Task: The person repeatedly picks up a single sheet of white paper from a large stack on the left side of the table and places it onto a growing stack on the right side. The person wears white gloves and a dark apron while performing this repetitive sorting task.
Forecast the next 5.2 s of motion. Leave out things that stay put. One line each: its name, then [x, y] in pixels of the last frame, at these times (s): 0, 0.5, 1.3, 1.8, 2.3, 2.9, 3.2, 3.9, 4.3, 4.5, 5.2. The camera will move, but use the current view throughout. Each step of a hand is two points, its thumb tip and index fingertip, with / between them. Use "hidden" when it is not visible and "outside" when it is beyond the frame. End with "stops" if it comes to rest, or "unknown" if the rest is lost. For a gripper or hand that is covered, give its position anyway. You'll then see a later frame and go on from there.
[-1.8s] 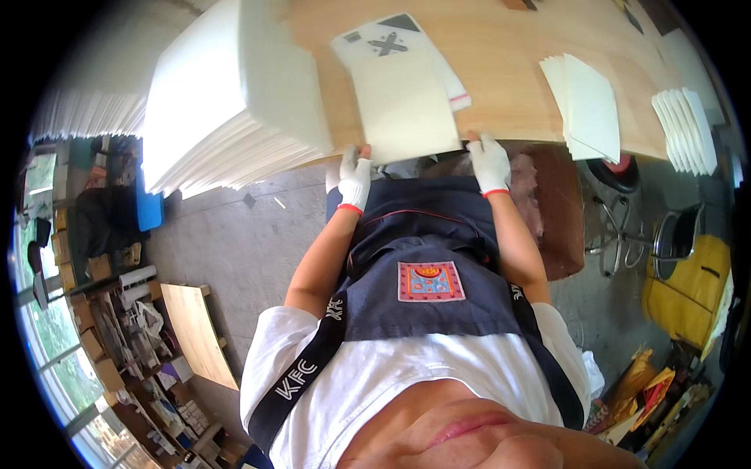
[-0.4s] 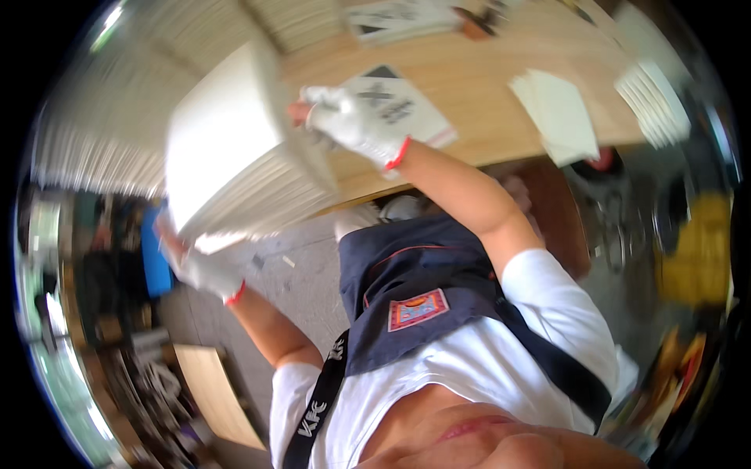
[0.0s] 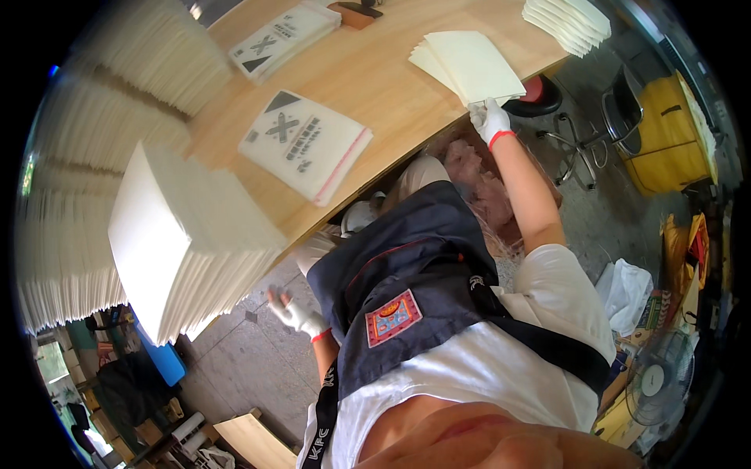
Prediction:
cream paper sheet: [476, 66] [473, 64] [380, 161] [368, 172] [328, 153] [322, 158] [327, 169] [321, 175] [211, 193] [132, 244] [150, 250]
clear printed plastic sleeve: [305, 145] [305, 145] [293, 141] [299, 149] [330, 152] [325, 158] [331, 172] [322, 175] [213, 191] [133, 243] [150, 250]
left hand: [280, 298]/[268, 290] [326, 192]/[317, 183] [306, 180]/[310, 171] [352, 170]/[343, 159] [376, 202]/[376, 200] [342, 226]/[345, 221] [337, 242]/[339, 242] [317, 228]/[319, 231] [207, 307]/[213, 309] [123, 341]/[133, 329] [294, 293]/[288, 285]
right hand: [485, 98]/[481, 100] [490, 76]/[489, 80] [432, 185]/[423, 181] [420, 207]/[408, 203] [369, 191]/[365, 189] [352, 225]/[354, 219] [482, 160]/[478, 165] [380, 163]/[392, 159] [296, 163]/[290, 175] [190, 192]/[193, 202] [519, 97]/[515, 101]

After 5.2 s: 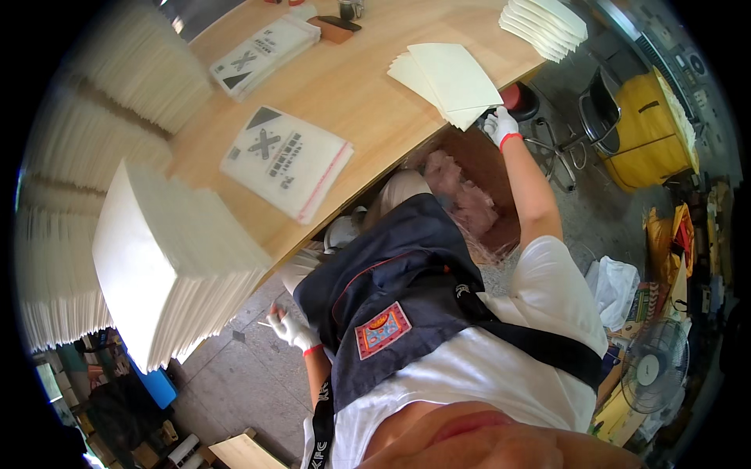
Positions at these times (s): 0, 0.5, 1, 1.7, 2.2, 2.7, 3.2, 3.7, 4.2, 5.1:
cream paper sheet: [455, 77] [453, 70] [382, 206] [357, 180] [349, 197] [301, 179] [302, 181] [301, 184] stops
clear printed plastic sleeve: [286, 162] [286, 162] [286, 162] [272, 162] [280, 170] [303, 179] [304, 182] [303, 187] [308, 192] [302, 188]
left hand: [281, 312]/[274, 304] [308, 253]/[303, 245] [291, 205]/[286, 192] [282, 198]/[286, 180] [337, 191]/[334, 179] [351, 227]/[356, 221] [319, 249]/[325, 243] [317, 255]/[319, 250] [317, 263]/[315, 259] [296, 239]/[295, 237]
right hand: [497, 105]/[492, 110] [480, 83]/[481, 84] [431, 154]/[421, 152] [417, 167]/[410, 163] [414, 183]/[408, 181] [365, 196]/[354, 197] [349, 233]/[344, 228] [345, 237]/[339, 233] [461, 174]/[464, 174] [365, 183]/[365, 193]

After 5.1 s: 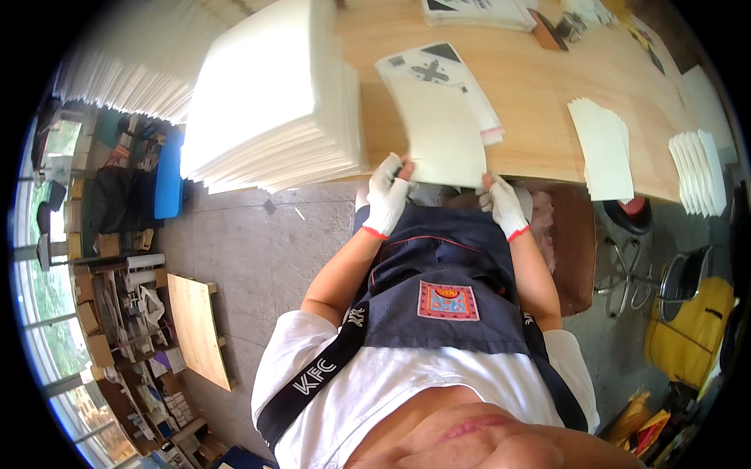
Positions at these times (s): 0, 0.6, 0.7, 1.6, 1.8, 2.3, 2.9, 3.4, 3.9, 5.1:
cream paper sheet: [444, 135] [250, 85] stops
cream paper sheet: [602, 149] [602, 149] [602, 149] [609, 149] [588, 145] [499, 164] [483, 167] [503, 178] [496, 193] [466, 160]
clear printed plastic sleeve: [444, 135] [250, 85] stops
clear printed plastic sleeve: hidden [449, 100] [449, 100] [449, 100] [449, 100] [437, 98] [432, 102] [437, 103] [440, 100] [458, 138]
left hand: [408, 170]/[408, 168] [191, 163]/[185, 148] [204, 181]/[192, 163] [429, 152]/[428, 138] [421, 143]/[422, 130] [419, 131]/[424, 125] [435, 143]/[439, 137] [428, 151]/[422, 140] [424, 146]/[430, 136] [467, 206]/[469, 196]
right hand: [489, 173]/[482, 180] [334, 69]/[342, 88] [401, 74]/[392, 93] [617, 181]/[616, 181] [611, 188]/[610, 182] [537, 206]/[535, 191] [513, 217]/[510, 205] [539, 225]/[540, 206] [552, 223]/[543, 203] [482, 212]/[476, 207]

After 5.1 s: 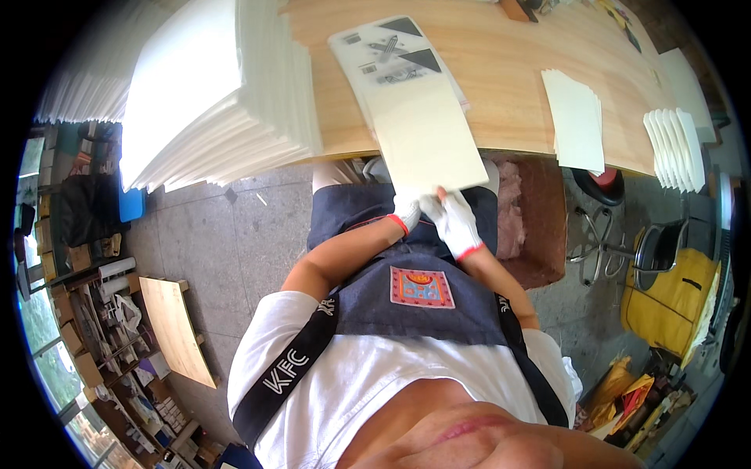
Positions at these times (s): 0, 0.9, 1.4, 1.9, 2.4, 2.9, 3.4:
cream paper sheet: [427, 134] [408, 98] [409, 99] [403, 105] [397, 115] [296, 60] [185, 75]
clear printed plastic sleeve: [418, 111] [408, 102] [409, 104] [403, 110] [397, 115] [295, 61] [185, 75]
left hand: [430, 181]/[432, 170] [372, 168]/[377, 165] [374, 167]/[377, 164] [372, 174]/[368, 171] [362, 159]/[357, 164] [216, 174]/[219, 184] [184, 200]/[177, 188]
right hand: [446, 188]/[439, 182] [440, 168]/[438, 164] [390, 173]/[393, 167] [504, 196]/[508, 186] [454, 145]/[462, 148] [401, 99]/[384, 107] [447, 77]/[433, 86]

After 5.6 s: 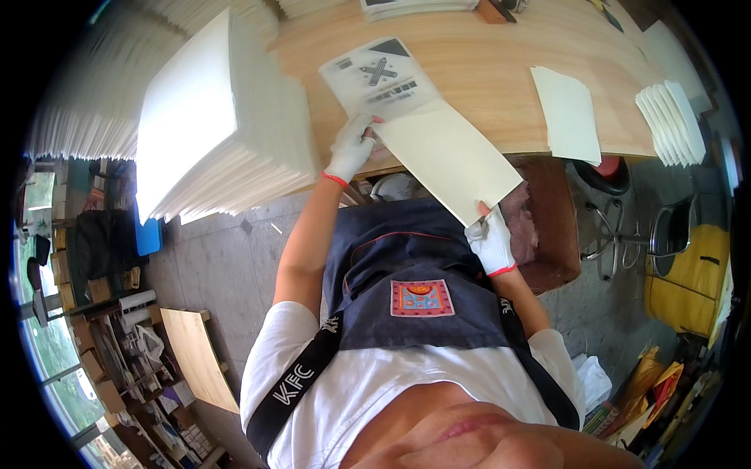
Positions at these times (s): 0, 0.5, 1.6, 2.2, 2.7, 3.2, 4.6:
cream paper sheet: [448, 158] [449, 166] [401, 119] [394, 128] [392, 134] [226, 117] [185, 114]
clear printed plastic sleeve: [381, 87] [392, 108] [398, 124] [393, 133] [392, 134] [217, 124] [185, 114]
left hand: [367, 136]/[374, 129] [414, 144]/[412, 130] [377, 190]/[384, 188] [376, 196]/[372, 193] [358, 177]/[360, 186] [163, 206]/[167, 205] [398, 141]/[393, 125]
right hand: [481, 202]/[478, 192] [473, 220]/[465, 214] [391, 194]/[394, 185] [488, 201]/[489, 185] [454, 158]/[462, 162] [337, 97]/[336, 113] [580, 143]/[578, 139]

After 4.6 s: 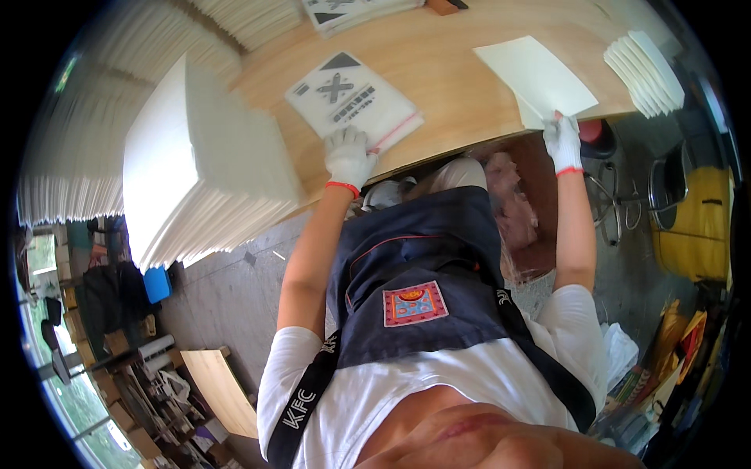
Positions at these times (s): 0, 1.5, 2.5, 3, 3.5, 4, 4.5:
cream paper sheet: [537, 77] [424, 139] [398, 179] [389, 144] [372, 134] [375, 140] [369, 143]
clear printed plastic sleeve: [353, 106] [336, 104] [361, 128] [383, 138] [369, 139] stops
left hand: [373, 151]/[365, 137] [351, 144]/[355, 143] [399, 190]/[409, 179] [410, 208]/[415, 203] [371, 201]/[378, 203] [360, 214]/[358, 212] [355, 198]/[349, 201]
right hand: [555, 113]/[552, 111] [474, 172]/[465, 163] [428, 223]/[423, 216] [410, 187]/[406, 185] [385, 202]/[386, 194] [520, 184]/[522, 183] [430, 169]/[436, 167]

